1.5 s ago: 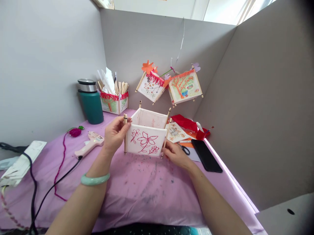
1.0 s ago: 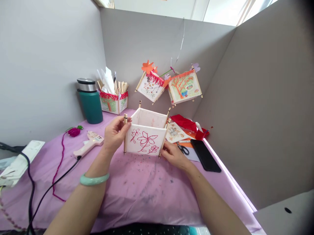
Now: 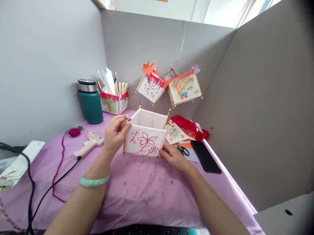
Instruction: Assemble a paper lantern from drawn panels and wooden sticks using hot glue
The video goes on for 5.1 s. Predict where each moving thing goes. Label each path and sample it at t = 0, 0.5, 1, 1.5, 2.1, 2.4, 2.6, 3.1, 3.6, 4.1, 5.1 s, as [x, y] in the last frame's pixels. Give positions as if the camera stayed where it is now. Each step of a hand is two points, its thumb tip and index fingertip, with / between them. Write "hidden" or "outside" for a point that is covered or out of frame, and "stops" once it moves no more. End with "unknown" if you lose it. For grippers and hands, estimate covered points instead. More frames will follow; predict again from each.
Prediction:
left hand: [130, 125]/[130, 121] [136, 130]/[138, 124] [160, 133]/[164, 132] [160, 133]/[163, 135] [160, 132]/[162, 133] [160, 130]/[163, 132] [160, 131]/[162, 132] [134, 127]/[138, 121] [122, 132]/[124, 128] [154, 131]/[157, 128] [161, 132]/[162, 134]
right hand: [160, 150]/[157, 151] [159, 151]/[159, 154] [159, 151]/[160, 154] [157, 151]/[159, 157] stops

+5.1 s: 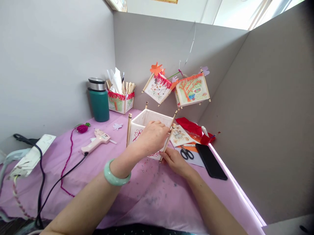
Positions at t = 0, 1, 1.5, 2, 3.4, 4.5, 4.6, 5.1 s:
pink hot glue gun: [97, 141] [98, 138] [101, 136] [72, 122] [154, 154] [166, 158] [168, 157] [163, 153]
wooden stick: [167, 142] [167, 143] [167, 143] [167, 142] [172, 142] [187, 143] [188, 142] [181, 148]
left hand: [167, 133]/[168, 135] [97, 142]/[90, 145] [100, 143]/[96, 140] [93, 129]/[95, 126] [160, 159]/[161, 159] [171, 166]/[171, 169] [173, 165]/[172, 168] [169, 160]/[167, 166]
right hand: [160, 152]/[162, 159] [160, 151]/[162, 159] [160, 151]/[162, 158] [161, 151]/[162, 159] [166, 148]/[163, 152] [195, 132]/[187, 128] [196, 132]/[186, 129] [193, 134]/[183, 134]

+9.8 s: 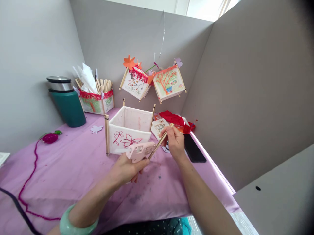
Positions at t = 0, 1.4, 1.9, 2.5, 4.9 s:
pink hot glue gun: [140, 151] [144, 148] [144, 146] [142, 149] [136, 160]
left hand: [151, 160]/[145, 166] [151, 156]/[146, 167] [151, 153]/[149, 161] [149, 158]/[144, 167] [136, 167]/[142, 162]

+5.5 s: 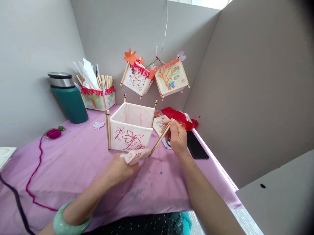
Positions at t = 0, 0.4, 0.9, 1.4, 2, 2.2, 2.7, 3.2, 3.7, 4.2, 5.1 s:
pink hot glue gun: [136, 156] [137, 157] [139, 159] [81, 146] [76, 148] stops
wooden stick: [161, 138] [161, 137] [162, 137] [160, 138] [160, 137] [159, 138] [156, 134] [151, 133] [153, 133] [152, 133] [147, 133]
left hand: [136, 161]/[142, 157] [136, 162]/[140, 160] [138, 162]/[140, 167] [94, 147]/[92, 146] [95, 136]/[95, 134] [137, 130]/[138, 127] [142, 124]/[144, 126] [140, 121]/[143, 124] [141, 122]/[143, 126] stops
right hand: [172, 122]/[163, 125] [172, 122]/[163, 125] [173, 122]/[163, 125] [172, 122]/[165, 125] [171, 122]/[164, 126] [170, 122]/[163, 126] [164, 117]/[159, 122] [159, 117]/[154, 121] [161, 117]/[156, 122] [159, 117]/[155, 122] [151, 119]/[148, 124]

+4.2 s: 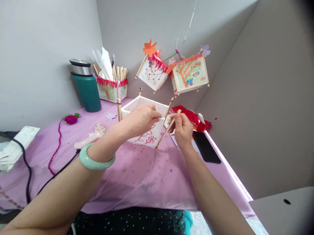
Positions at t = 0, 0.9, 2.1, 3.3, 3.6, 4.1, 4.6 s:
white paper lantern with red flower drawing: [144, 121] [145, 121] [144, 122] [150, 122] stops
left hand: [158, 118]/[160, 122] [158, 118]/[160, 122] [159, 119]/[160, 121] [129, 135]/[128, 142] [129, 137]/[128, 141] [129, 136]/[128, 142] [129, 136]/[130, 137]
right hand: [177, 114]/[171, 119] [169, 115]/[164, 120] [165, 117]/[161, 122] [164, 135]/[166, 142] [162, 140]/[163, 144] [163, 139]/[164, 147] [166, 131]/[167, 135]

